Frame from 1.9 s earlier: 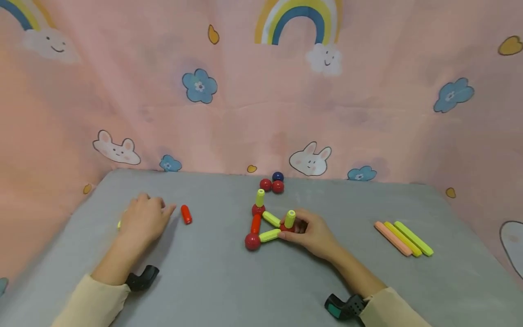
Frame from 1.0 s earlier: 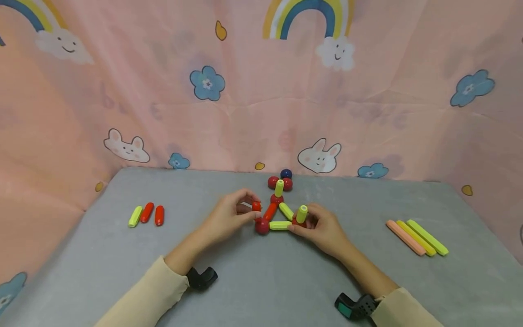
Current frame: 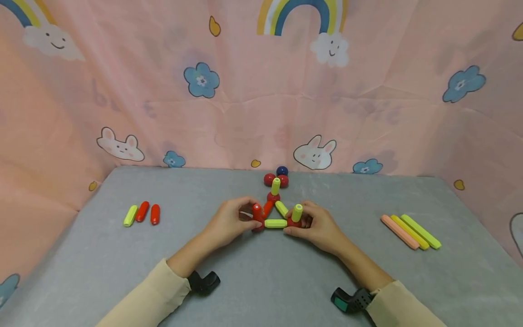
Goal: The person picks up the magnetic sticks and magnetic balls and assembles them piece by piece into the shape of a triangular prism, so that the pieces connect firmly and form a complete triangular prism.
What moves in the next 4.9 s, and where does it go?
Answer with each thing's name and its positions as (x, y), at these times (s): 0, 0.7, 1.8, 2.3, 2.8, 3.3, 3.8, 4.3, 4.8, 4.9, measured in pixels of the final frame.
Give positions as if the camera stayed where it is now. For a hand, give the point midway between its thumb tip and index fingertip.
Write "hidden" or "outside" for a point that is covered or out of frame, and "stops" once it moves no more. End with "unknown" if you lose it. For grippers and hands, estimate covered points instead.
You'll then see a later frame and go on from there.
red magnetic ball: (284, 182) (284, 182) (286, 171) (280, 175) stops
blue magnetic ball: (282, 171) (282, 171) (282, 171) (282, 171) (282, 171) (282, 171) (291, 176) (298, 180) (282, 175) (275, 177)
right hand: (293, 224) (301, 194) (289, 170) (281, 176) (279, 176) (291, 171) (283, 175) (301, 179) (283, 177) (276, 180)

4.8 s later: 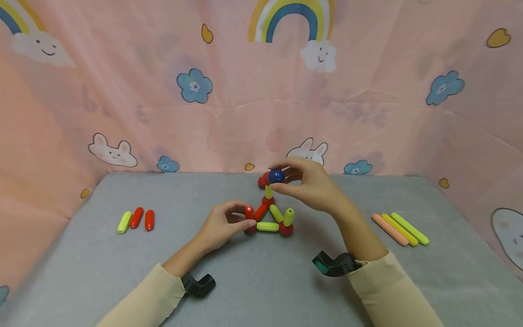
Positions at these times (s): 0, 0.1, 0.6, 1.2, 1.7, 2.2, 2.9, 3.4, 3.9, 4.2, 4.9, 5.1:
blue magnetic ball: (276, 177) (269, 179) (249, 204) stops
red magnetic ball: (261, 183) (261, 183) (261, 183) (261, 183) (261, 183) (279, 182) (299, 189) (295, 200) (291, 207) stops
right hand: (277, 179) (270, 182) (252, 207) (279, 171) (276, 176) (274, 184) (301, 189) (298, 201) (293, 209) (293, 214) (292, 225) (292, 225)

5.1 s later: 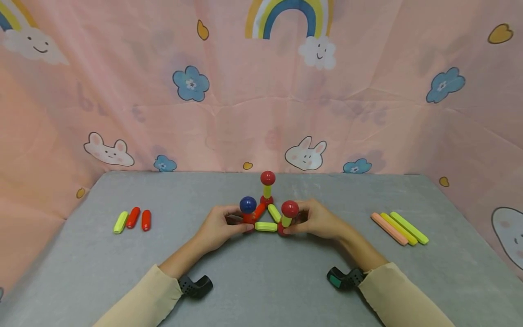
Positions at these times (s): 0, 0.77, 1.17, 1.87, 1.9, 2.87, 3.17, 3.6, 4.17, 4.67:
short red magnetic stick: (248, 216) (241, 209) (236, 203) (238, 200) (240, 199) (248, 194) stops
red magnetic ball: (268, 178) (269, 177) (273, 184) (277, 187) (278, 187) (283, 193) stops
blue magnetic ball: (248, 204) (243, 197) (237, 191) (239, 187) (240, 187) (248, 181) stops
red magnetic ball: (290, 209) (285, 210) (262, 220) (256, 220) (255, 220) (246, 215) stops
short red magnetic stick: (146, 220) (146, 220) (146, 220) (146, 220) (146, 220) (146, 220) (146, 220) (153, 213) (206, 181) (265, 173)
left hand: (260, 219) (255, 215) (249, 208) (249, 207) (250, 207) (186, 200) (161, 207) (165, 214) (218, 183) (274, 177)
right hand: (290, 225) (284, 227) (275, 234) (282, 208) (282, 209) (283, 212) stops

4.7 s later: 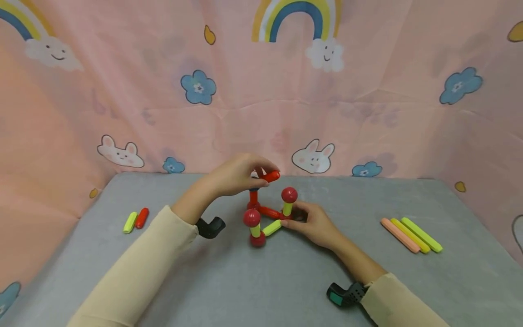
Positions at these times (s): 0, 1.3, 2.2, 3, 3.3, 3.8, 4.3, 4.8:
magnetic stick-and-ball triangular frame: (268, 221) (268, 220) (267, 221) (265, 220) (265, 220) (270, 210) stops
short red magnetic stick: (253, 196) (253, 196) (253, 196) (253, 196) (253, 196) (266, 188) (269, 186) (266, 189)
blue magnetic ball: (253, 188) (253, 188) (253, 188) (253, 188) (253, 188) (267, 175) (270, 173) hidden
red magnetic ball: (252, 218) (252, 218) (251, 212) (248, 213) (248, 213) (251, 198) (251, 196) (261, 205)
short red magnetic stick: (270, 176) (271, 189) (273, 193) (273, 193) (273, 193) (280, 186) stops
short red magnetic stick: (142, 218) (142, 218) (142, 218) (142, 218) (142, 218) (151, 213) (194, 193) (263, 182)
left hand: (280, 180) (278, 192) (259, 215) (217, 205) (167, 203) (162, 213) (209, 195) (280, 183)
right hand: (289, 217) (288, 217) (288, 222) (285, 226) (285, 227) (290, 219) stops

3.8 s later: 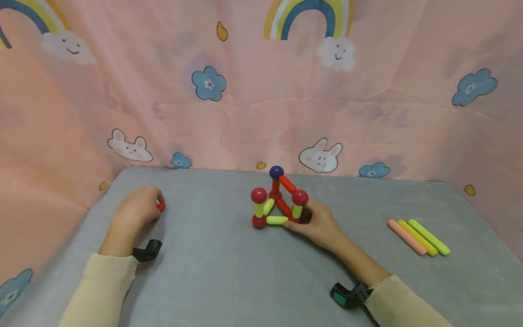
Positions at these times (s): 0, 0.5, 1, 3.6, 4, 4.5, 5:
red magnetic ball: (300, 197) (302, 195) (307, 189) stops
red magnetic ball: (259, 195) (261, 192) (275, 200) stops
short red magnetic stick: (161, 207) (204, 188) (274, 178) (289, 194) stops
short lime-yellow magnetic stick: (138, 215) (138, 215) (138, 215) (166, 207) (248, 185) (273, 185) (271, 187)
left hand: (169, 207) (217, 191) (288, 181) (176, 207) (256, 190) (281, 185) (280, 187)
right hand: (296, 218) (297, 217) (297, 216) (304, 206) stops

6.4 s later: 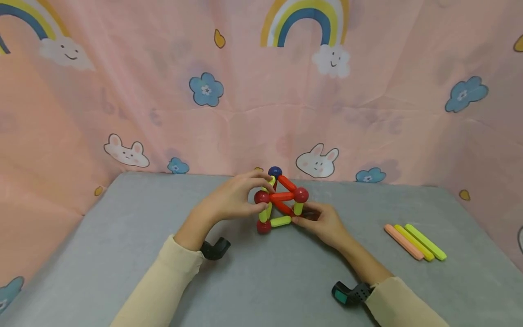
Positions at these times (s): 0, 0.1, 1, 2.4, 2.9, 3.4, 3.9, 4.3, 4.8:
long peach magnetic stick: (404, 242) (404, 242) (404, 242) (304, 201) (280, 206) stops
right hand: (300, 213) (300, 213) (385, 217) (308, 202) (284, 208) (282, 210) (281, 208) (283, 208) (323, 194)

